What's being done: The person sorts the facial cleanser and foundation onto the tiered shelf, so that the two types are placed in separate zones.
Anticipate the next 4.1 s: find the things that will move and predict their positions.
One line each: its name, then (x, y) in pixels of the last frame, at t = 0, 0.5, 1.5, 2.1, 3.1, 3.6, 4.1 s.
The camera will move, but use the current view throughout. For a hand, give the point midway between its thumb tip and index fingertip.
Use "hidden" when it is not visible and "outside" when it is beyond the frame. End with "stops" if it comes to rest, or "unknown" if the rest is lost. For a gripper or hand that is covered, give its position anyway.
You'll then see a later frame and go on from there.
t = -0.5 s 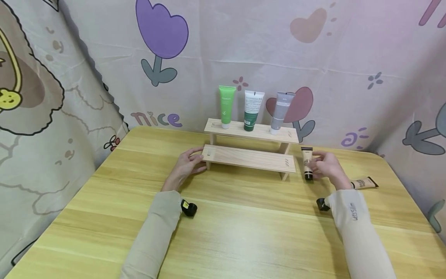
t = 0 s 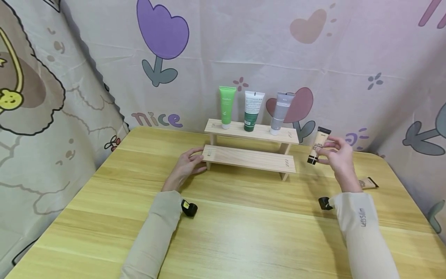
beige foundation tube with black cap: (318, 146) (306, 133) (257, 133) (234, 141) (231, 144) stops
right hand: (319, 143) (307, 130) (256, 131) (232, 139) (260, 142) (302, 148) (349, 163)

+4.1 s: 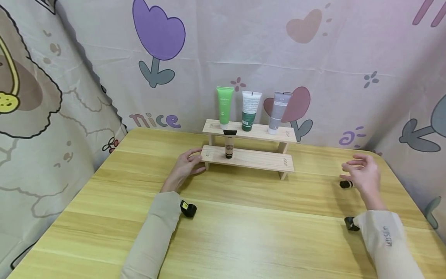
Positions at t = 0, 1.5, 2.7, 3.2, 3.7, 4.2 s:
beige foundation tube with black cap: (351, 184) (343, 177) (319, 151) (303, 146) (286, 146) (283, 146)
right hand: (346, 162) (348, 171) (322, 144) (306, 141) (288, 143) (281, 146)

